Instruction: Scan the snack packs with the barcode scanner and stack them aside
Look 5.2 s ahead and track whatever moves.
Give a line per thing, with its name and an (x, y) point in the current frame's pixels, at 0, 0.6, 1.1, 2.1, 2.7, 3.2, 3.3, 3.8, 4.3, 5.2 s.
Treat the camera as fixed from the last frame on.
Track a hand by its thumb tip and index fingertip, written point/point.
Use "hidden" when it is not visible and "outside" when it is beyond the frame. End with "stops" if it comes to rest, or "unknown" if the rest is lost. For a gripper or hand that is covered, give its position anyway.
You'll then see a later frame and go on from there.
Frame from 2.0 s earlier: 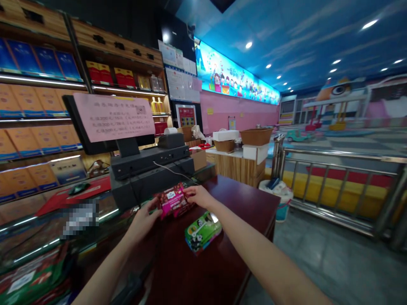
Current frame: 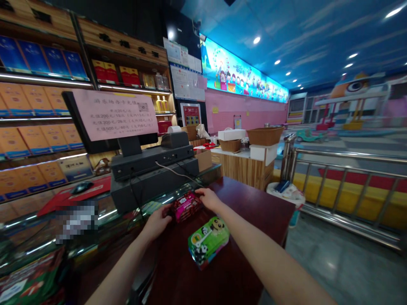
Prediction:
green and maroon snack pack: (22, 283) (22, 283) (22, 283) (24, 290) (45, 284) (53, 282) (60, 278) (89, 254) (96, 254) (93, 260)
left hand: (170, 218)/(173, 206) (118, 246)/(130, 231) (17, 300)/(42, 271) outside outside outside/(7, 304) outside/(13, 297) outside/(43, 277) outside/(49, 280) outside/(38, 290)
right hand: (200, 199)/(192, 194) (176, 214)/(166, 210) (133, 242)/(121, 238) (41, 298)/(30, 285) (66, 291)/(49, 280) (75, 287)/(68, 270) (82, 284)/(74, 265) (115, 264)/(104, 246) (127, 262)/(108, 249) (122, 260)/(98, 255)

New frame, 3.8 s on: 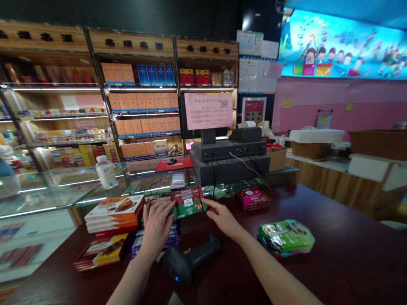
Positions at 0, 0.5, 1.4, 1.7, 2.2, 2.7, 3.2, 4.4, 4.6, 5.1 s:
green and maroon snack pack: (188, 202) (190, 203) (191, 206) (194, 208) (193, 212) (195, 209) (190, 210) (188, 212) (186, 212) (179, 210)
left hand: (171, 214)/(175, 202) (169, 221)/(177, 205) (176, 225)/(178, 206) (178, 226)/(180, 207) (172, 217)/(175, 215) (180, 214)/(176, 215) (178, 213)/(174, 215) (179, 223)/(177, 197) (178, 225)/(179, 199) (172, 222)/(169, 199)
right hand: (208, 214)/(200, 200) (214, 217)/(203, 203) (215, 213)/(206, 202) (215, 212)/(208, 207) (211, 212)/(208, 209) (210, 209)/(211, 208) (206, 215)/(210, 194) (202, 220)/(199, 202) (201, 221)/(198, 203) (203, 220)/(201, 200)

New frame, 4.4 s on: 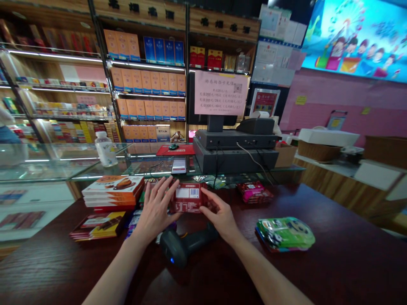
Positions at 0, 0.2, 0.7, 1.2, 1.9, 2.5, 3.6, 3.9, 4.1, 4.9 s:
green and maroon snack pack: (188, 197) (187, 198) (179, 195) (170, 193) (166, 192) (163, 193) (164, 192) (166, 192) (167, 192) (177, 196)
black handheld barcode scanner: (185, 244) (185, 244) (185, 244) (184, 244) (194, 214) (195, 209) (186, 233) (180, 242) (180, 243) (185, 236)
left hand: (178, 207)/(178, 182) (176, 209)/(180, 183) (171, 206)/(170, 182) (162, 203)/(160, 182) (158, 202)/(157, 181) (158, 203)/(157, 183) (157, 202)/(156, 181) (158, 202)/(157, 182) (159, 202)/(158, 182) (168, 205)/(168, 184)
right hand: (202, 207)/(200, 189) (201, 208)/(200, 190) (203, 207)/(202, 188) (201, 254)/(188, 219) (201, 229)/(197, 201) (202, 224)/(200, 192) (195, 250)/(185, 209) (193, 253)/(178, 220) (192, 258)/(177, 221) (193, 200)/(193, 191)

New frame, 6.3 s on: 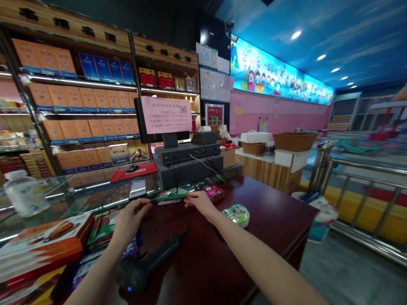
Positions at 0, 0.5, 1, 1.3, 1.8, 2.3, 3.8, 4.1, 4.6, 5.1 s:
green and maroon snack pack: (170, 198) (190, 196) (204, 193) (208, 191) (210, 191) (210, 192) (213, 190) stops
green and maroon snack pack: (108, 226) (108, 226) (108, 226) (108, 226) (108, 226) (108, 226) (108, 226) (108, 226) (108, 226) (117, 223)
left hand: (151, 205)/(149, 205) (177, 200)/(178, 201) (193, 194)/(193, 193) (198, 190)/(199, 189) (201, 191)/(201, 189) (201, 194)/(202, 189) (168, 207)/(174, 200) (148, 214)/(155, 206) (118, 224)/(121, 214) (112, 235)/(100, 220)
right hand: (184, 199)/(184, 204) (205, 193)/(202, 193) (215, 190)/(213, 186) (217, 186)/(214, 183) (217, 184)/(214, 184) (218, 185)/(214, 184) (197, 194)/(193, 191) (184, 200)/(180, 197) (163, 209)/(158, 205) (136, 219)/(131, 212)

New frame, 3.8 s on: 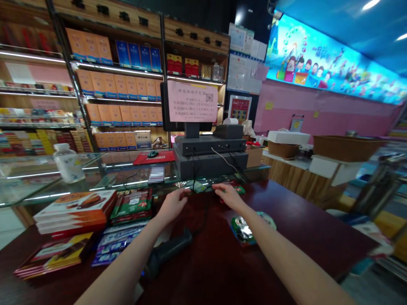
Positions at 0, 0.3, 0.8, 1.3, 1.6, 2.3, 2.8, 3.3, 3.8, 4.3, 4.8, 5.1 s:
green and maroon snack pack: (132, 202) (132, 202) (132, 202) (135, 203) (134, 204) (146, 205) (156, 202) (161, 199) (159, 200) (161, 202) (155, 210) (157, 207)
left hand: (184, 199)/(191, 192) (165, 202)/(171, 195) (137, 206)/(140, 197) (131, 215)/(122, 198) (130, 216)/(123, 200) (141, 216)/(135, 205) (142, 215)/(143, 202) (141, 218)/(144, 201) (137, 218)/(141, 201) (138, 220)/(143, 202) (133, 215)/(133, 213) (135, 212)/(132, 212)
right hand: (215, 191)/(211, 187) (201, 195)/(196, 190) (179, 199)/(174, 194) (153, 204)/(149, 196) (145, 206)/(144, 199) (158, 206)/(155, 201) (167, 208)/(166, 198) (172, 209)/(171, 196) (178, 213)/(170, 197) (179, 207)/(169, 201) (170, 209)/(170, 210) (170, 205)/(174, 207)

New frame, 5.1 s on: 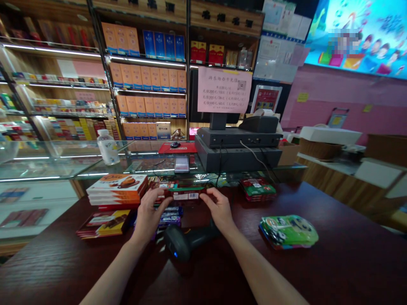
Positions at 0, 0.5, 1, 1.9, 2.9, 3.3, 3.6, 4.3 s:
green and maroon snack pack: (186, 195) (186, 198) (186, 198) (180, 201) (161, 196) (160, 195) (162, 195) (164, 195)
black handheld barcode scanner: (188, 240) (188, 240) (188, 240) (188, 240) (190, 240) (188, 239) (196, 221) (198, 216)
left hand: (169, 198)/(165, 197) (171, 195)/(166, 178) (179, 209)/(176, 180) (173, 208)/(175, 185) (154, 204)/(154, 181) (153, 204)/(153, 181) (154, 203)/(154, 181) (156, 203)/(158, 182)
right hand: (201, 195)/(204, 198) (201, 194)/(201, 199) (201, 194)/(201, 197) (198, 197)/(196, 192) (201, 258)/(191, 215) (201, 248)/(186, 224) (201, 235)/(197, 207) (204, 232)/(201, 199)

